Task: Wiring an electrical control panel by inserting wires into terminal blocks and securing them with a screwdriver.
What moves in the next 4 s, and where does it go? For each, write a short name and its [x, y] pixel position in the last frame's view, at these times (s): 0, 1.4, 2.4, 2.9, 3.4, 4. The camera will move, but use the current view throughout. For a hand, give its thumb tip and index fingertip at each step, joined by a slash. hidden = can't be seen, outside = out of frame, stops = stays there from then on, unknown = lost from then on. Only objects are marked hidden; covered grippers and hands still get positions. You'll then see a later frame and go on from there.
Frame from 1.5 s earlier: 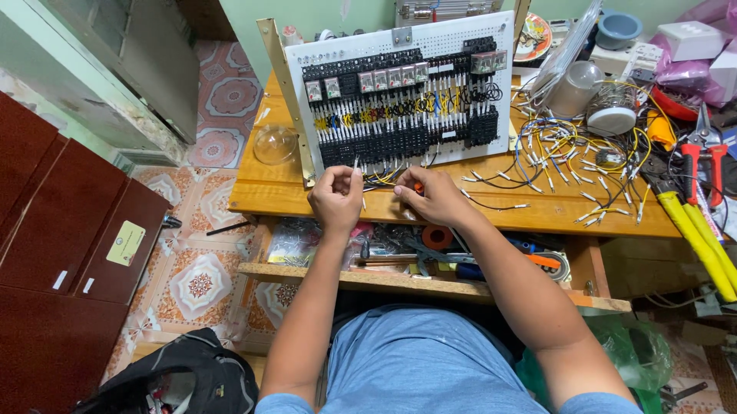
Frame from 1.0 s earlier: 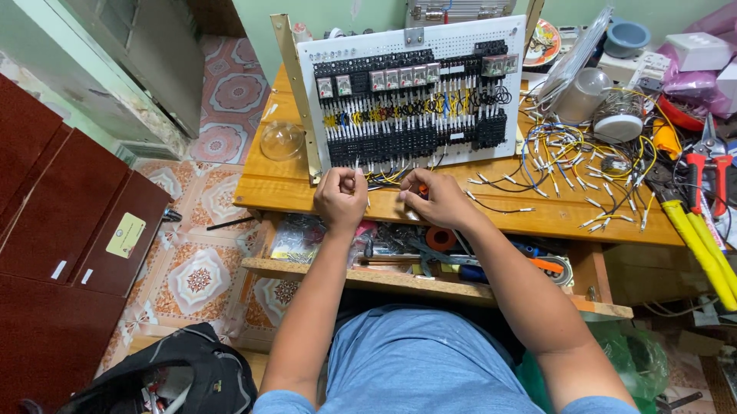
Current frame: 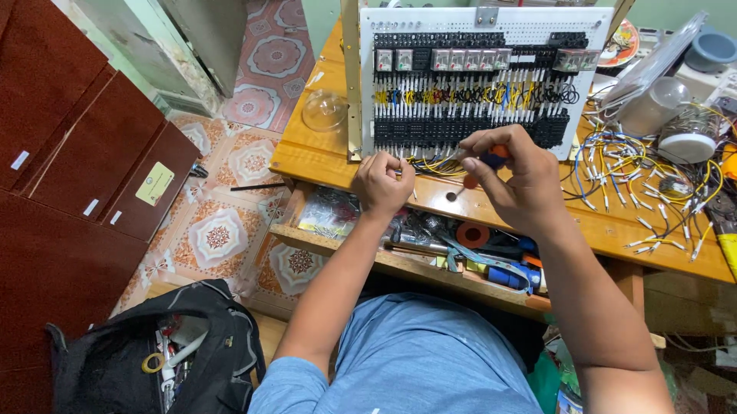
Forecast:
orange and blue screwdriver: [481, 169] [404, 173] [410, 170] [412, 171] [412, 171] [418, 169]
right hand: [463, 157]/[475, 151] [400, 184]/[394, 176] [403, 182]/[396, 173] [406, 179]/[396, 171] [405, 183]/[401, 175] [412, 175]/[405, 171]

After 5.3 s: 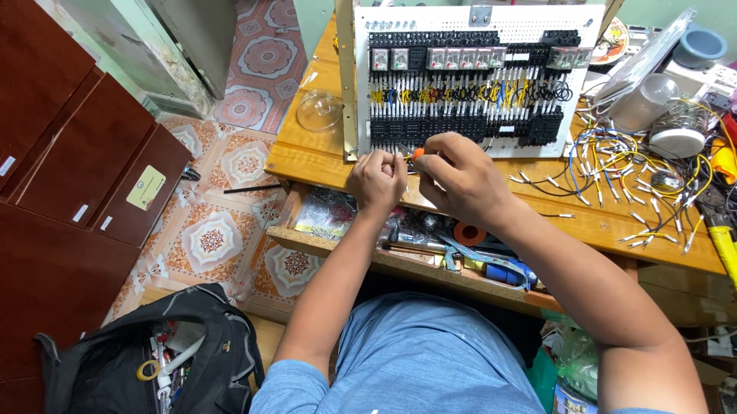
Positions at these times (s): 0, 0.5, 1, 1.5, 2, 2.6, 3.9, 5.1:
orange and blue screwdriver: [419, 156] [417, 167] [412, 164] [407, 160] [402, 157] hidden [458, 190] [455, 186]
short dark wire with white ferrules: [397, 163] hidden hidden hidden hidden hidden [416, 168] [418, 168]
left hand: [397, 157]/[394, 167] [396, 159]/[395, 165] [392, 159]/[391, 162] [393, 160]/[388, 162] [391, 160]/[388, 165] [392, 162]/[393, 166] [411, 170]/[417, 163] [420, 166]/[418, 167]
right hand: [423, 163]/[419, 163] [413, 179]/[401, 171] [402, 177]/[403, 164] [403, 182]/[399, 165] [402, 179]/[402, 166] [397, 168]/[413, 162] [431, 174]/[430, 167] [433, 163]/[436, 156]

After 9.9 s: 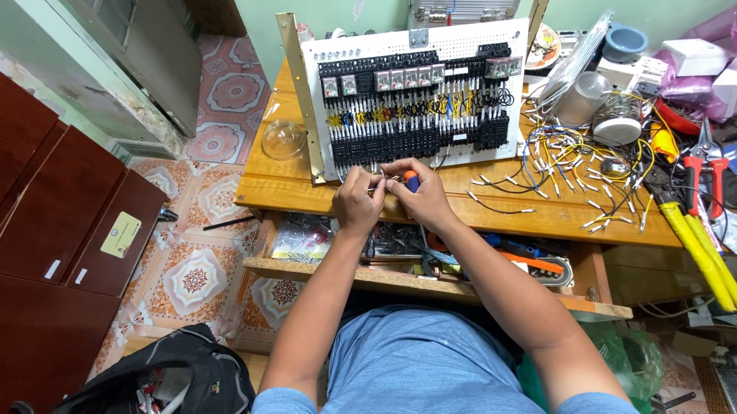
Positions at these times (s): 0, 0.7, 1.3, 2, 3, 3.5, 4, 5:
orange and blue screwdriver: [415, 193] [422, 191] [431, 185] [421, 171] [402, 176] [393, 178] [397, 168] hidden
right hand: [387, 181]/[385, 165] [398, 173]/[398, 162] [408, 165]/[410, 156] [402, 169]/[415, 165] [380, 185]/[384, 180] [385, 187]/[377, 183] [384, 185]/[381, 176] [387, 176]/[383, 172]

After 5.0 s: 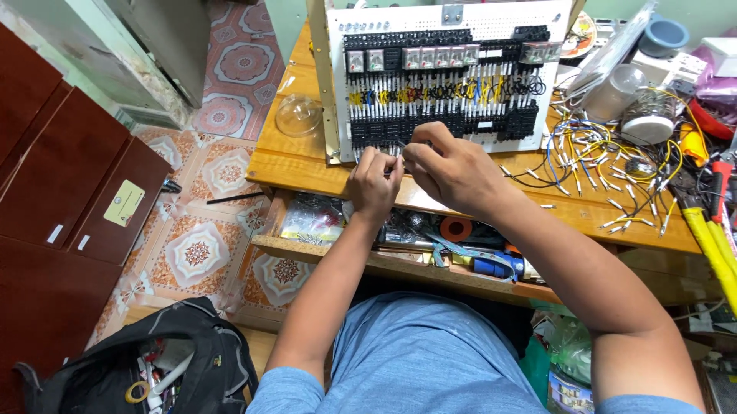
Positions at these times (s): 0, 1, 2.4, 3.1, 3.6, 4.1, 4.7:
orange and blue screwdriver: hidden [425, 161] hidden hidden hidden hidden [492, 170]
right hand: [412, 160]/[408, 156] [411, 171]/[406, 166] [404, 171]/[410, 156] [410, 173]/[404, 143] [412, 164]/[404, 135] [411, 161]/[409, 147] [477, 166]/[493, 150]

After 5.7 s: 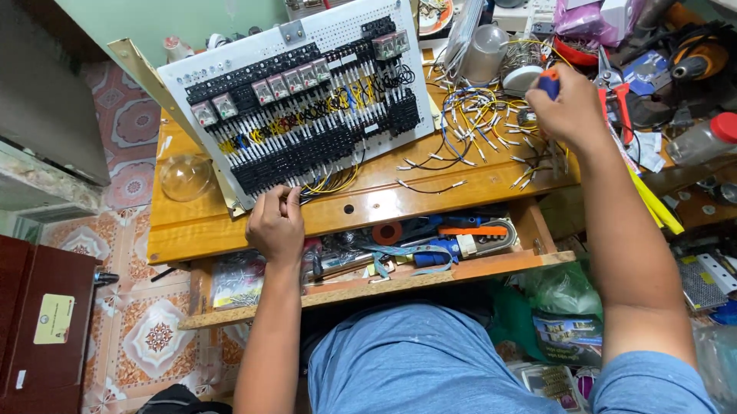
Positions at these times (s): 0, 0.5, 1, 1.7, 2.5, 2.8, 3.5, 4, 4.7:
orange and blue screwdriver: [549, 94] [517, 127] [483, 150] [355, 199] [346, 199] [349, 203] [346, 210] [351, 203] [358, 196]
short dark wire with white ferrules: [288, 198] [288, 200] [275, 208] [275, 208] [275, 208] [275, 208] [275, 208] [275, 208] hidden
thin reddish wire with white ferrules: hidden [507, 125] [459, 157] [325, 206] [323, 220] [329, 227] [336, 241] [319, 208] [313, 207]
left hand: [297, 188]/[290, 194] [296, 188]/[289, 194] [330, 196]/[322, 195] [307, 202]/[302, 194] [325, 223]/[322, 213] [333, 228]/[332, 219] [337, 227]/[335, 222] [308, 209]/[306, 203] [281, 206]/[274, 203]
right hand: [537, 93]/[536, 94] [513, 143]/[510, 117] [469, 166]/[457, 141] [338, 215]/[330, 202] [323, 211]/[312, 200] [326, 217]/[315, 207] [333, 222]/[321, 214] [329, 215]/[320, 198] [332, 205]/[326, 194]

